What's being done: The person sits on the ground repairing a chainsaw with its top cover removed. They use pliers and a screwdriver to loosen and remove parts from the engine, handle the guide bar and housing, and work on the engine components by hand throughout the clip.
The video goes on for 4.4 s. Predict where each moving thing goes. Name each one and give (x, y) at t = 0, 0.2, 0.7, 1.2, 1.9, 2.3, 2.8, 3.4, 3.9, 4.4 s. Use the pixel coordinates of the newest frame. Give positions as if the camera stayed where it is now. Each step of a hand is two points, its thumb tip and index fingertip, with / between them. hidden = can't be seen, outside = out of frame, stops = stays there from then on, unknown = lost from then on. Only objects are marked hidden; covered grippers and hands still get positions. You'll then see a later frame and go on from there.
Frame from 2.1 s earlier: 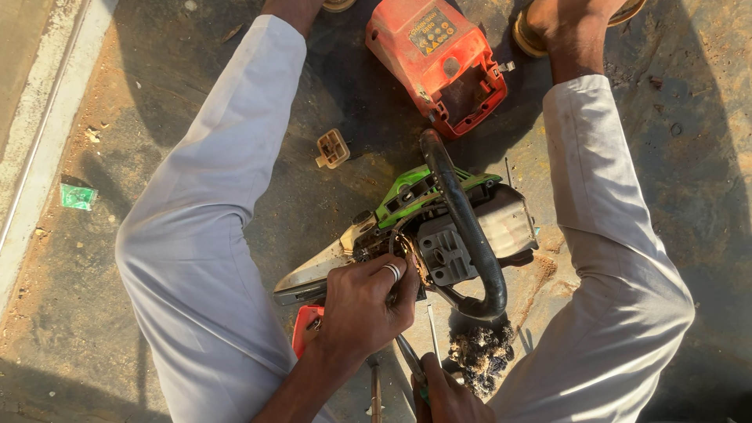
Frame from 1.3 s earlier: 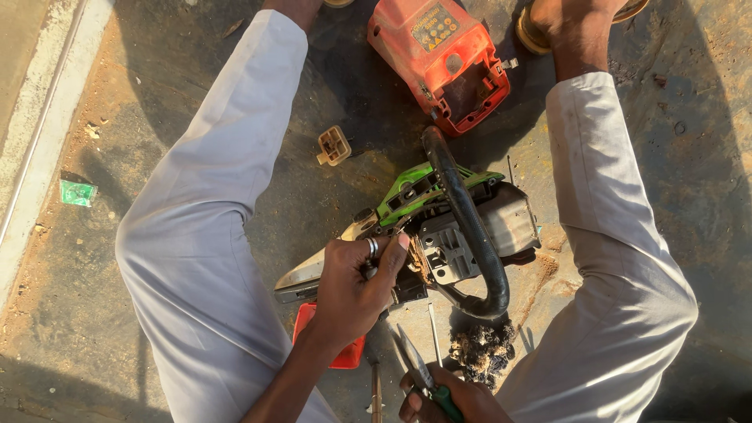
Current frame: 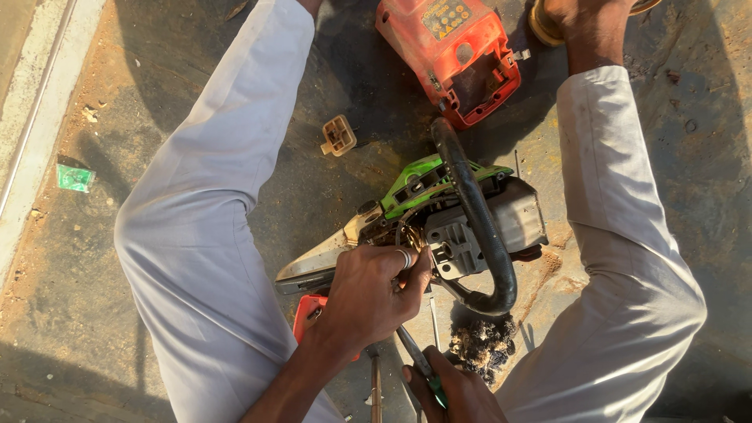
green-handled needle-nose pliers: (424, 368) (426, 374) (388, 353) (402, 348) (405, 336) (393, 349) (456, 403) (494, 378) (419, 395) (418, 395)
small metal carburetor: (399, 249) (406, 260) (351, 280) (372, 276) (391, 255) (380, 262) (392, 265) (486, 272) (400, 298) (394, 297)
left hand: (429, 266)/(417, 279) (432, 264)/(418, 287) (333, 246)/(339, 290) (356, 237)/(367, 277) (382, 212)/(386, 255) (367, 217)/(374, 263) (358, 180)/(382, 233) (467, 187)/(482, 251) (372, 218)/(397, 279) (359, 219)/(392, 272)
right hand: (411, 375)/(420, 365) (414, 374)/(425, 361) (396, 377)/(402, 346) (408, 364)/(415, 356) (404, 347)/(412, 345) (387, 357)/(393, 352) (438, 381)/(445, 373) (476, 386)/(457, 366) (408, 410)/(388, 411) (412, 406)/(393, 418)

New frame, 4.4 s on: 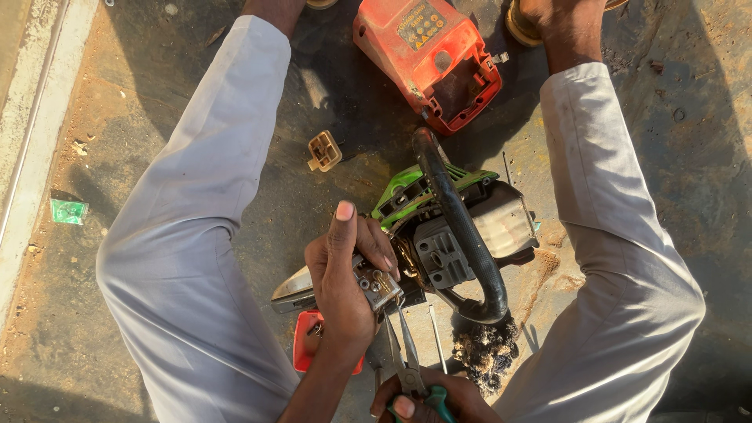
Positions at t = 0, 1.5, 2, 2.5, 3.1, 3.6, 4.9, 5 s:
green-handled needle-nose pliers: (411, 380) (484, 344) (462, 350) (428, 391) (477, 354) (465, 319) (455, 365) (451, 365)
small metal carburetor: (377, 286) (411, 308) (415, 308) (385, 309) (398, 318) (419, 323) (392, 358) (391, 355)
left hand: (340, 215)/(376, 263) (381, 249)/(408, 280) (388, 263)/(401, 294) (332, 256)/(377, 291) (363, 267)/(392, 297) (403, 274)/(391, 304) (412, 374)/(408, 337) (405, 368)/(404, 339)
right hand: (405, 389)/(390, 403) (424, 325)/(448, 313) (421, 320)/(438, 313) (400, 344)/(416, 322) (414, 333)/(440, 318) (411, 328)/(429, 312) (421, 371)/(439, 374) (418, 373)/(437, 375)

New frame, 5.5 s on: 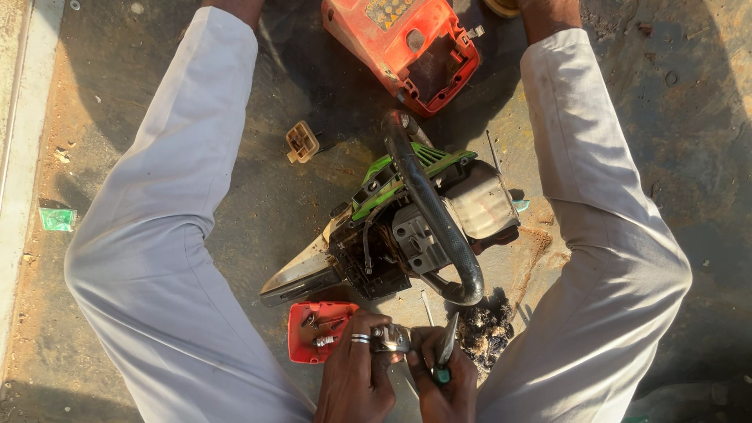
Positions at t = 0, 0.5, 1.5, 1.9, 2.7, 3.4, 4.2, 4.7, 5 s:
green chainsaw body with black handle: (405, 230) (405, 230) (405, 230) (405, 230) (405, 230) (380, 227) (429, 211) stops
green-handled needle-nose pliers: (444, 357) (445, 363) (412, 329) (408, 326) (416, 290) (407, 289) stops
small metal carburetor: (390, 338) (349, 320) (327, 332) (323, 335) (340, 335) stops
left hand: (381, 343)/(376, 318) (340, 338)/(340, 302) (351, 325)/(367, 305) outside outside outside (392, 255)/(393, 241) (395, 250)/(383, 209) (419, 259)/(389, 208)
right hand: (397, 354)/(414, 365) (414, 360)/(426, 358) (403, 341)/(412, 336) (405, 343)/(414, 334) (436, 315)/(428, 283) (463, 274)/(469, 261) (429, 196)/(447, 175) stops

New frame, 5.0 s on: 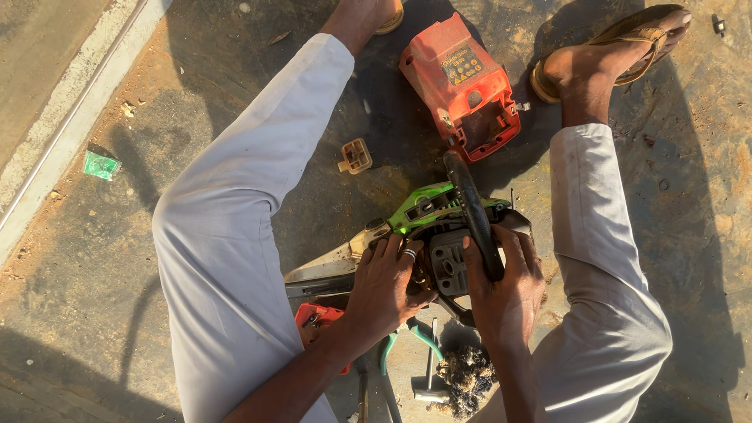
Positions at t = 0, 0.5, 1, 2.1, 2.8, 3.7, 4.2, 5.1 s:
green chainsaw body with black handle: (442, 253) (441, 254) (437, 254) (433, 257) (428, 254) (471, 249) (502, 247) (480, 251)
left hand: (434, 297)/(417, 243) (438, 293)/(418, 242) (435, 301)/(418, 239) (437, 299)/(417, 240) (429, 295)/(413, 244) (374, 281)/(376, 277) (405, 304)/(398, 279) (383, 290)/(380, 272)
right hand: (469, 242)/(488, 231) (468, 240)/(488, 231) (470, 242)/(486, 233) (466, 240)/(482, 234) (464, 243)/(481, 234) (505, 225)/(522, 226) (541, 216)/(547, 216) (524, 225)/(534, 236)

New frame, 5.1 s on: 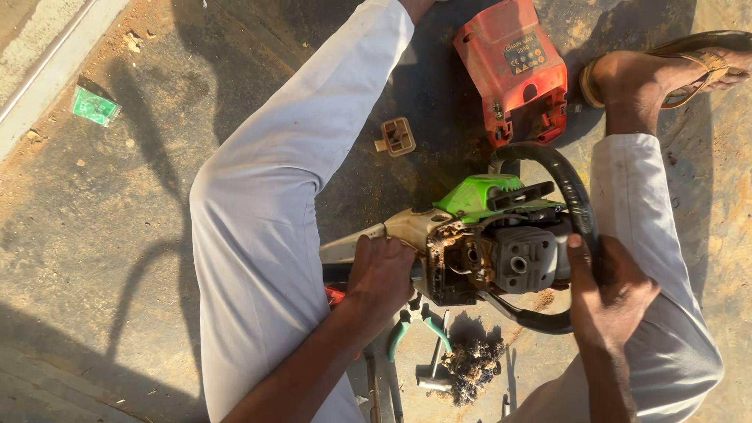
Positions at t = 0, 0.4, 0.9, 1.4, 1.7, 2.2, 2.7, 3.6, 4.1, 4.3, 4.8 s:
green chainsaw body with black handle: (499, 249) (483, 250) (482, 249) (483, 250) (480, 248) (481, 251) (480, 249) (481, 249) (477, 246) (472, 246) (481, 246)
left hand: (407, 281)/(405, 262) (382, 259)/(385, 253) (417, 275)/(413, 208) (471, 299)/(474, 240) (460, 293)/(454, 237) (463, 288)/(460, 230) (460, 289)/(453, 243) (447, 279)/(464, 228) (459, 295)/(462, 228) (446, 284)/(466, 228) (427, 263)/(449, 229)
right hand: (578, 238)/(580, 248) (539, 240)/(542, 245) (535, 312)/(531, 297) (498, 326)/(496, 308) (512, 298)/(541, 245) (493, 302)/(501, 237) (491, 297)/(501, 235) (431, 370)/(428, 352) (574, 205)/(580, 194) (668, 91)/(681, 85) (637, 66)/(649, 61)

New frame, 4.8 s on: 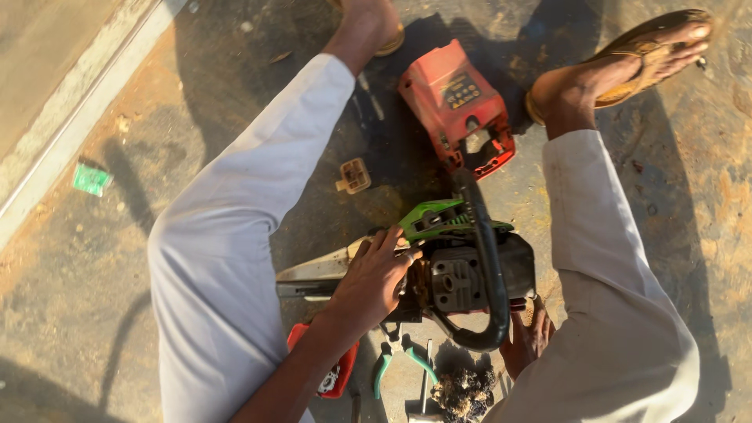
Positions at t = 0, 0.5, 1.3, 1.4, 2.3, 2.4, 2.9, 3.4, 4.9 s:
teal-handled screwdriver: hidden hidden (571, 334) (538, 330) (426, 373) (431, 388) (449, 377) (451, 354) (453, 296)
left hand: (393, 292)/(410, 256) (415, 249)/(417, 242) (412, 275)/(416, 256) (398, 270)/(410, 256) (388, 273)/(414, 252) (387, 278)/(415, 252) (391, 292)/(418, 254) (393, 294)/(419, 254) (405, 292)/(425, 248)
right hand: (556, 89)/(567, 83) (566, 108)/(576, 100) (543, 344)/(549, 327) (522, 349)/(533, 329) (428, 379)/(440, 366) (428, 385)/(435, 374) (445, 378)/(448, 363) (453, 353)/(456, 335) (460, 303)/(456, 308)

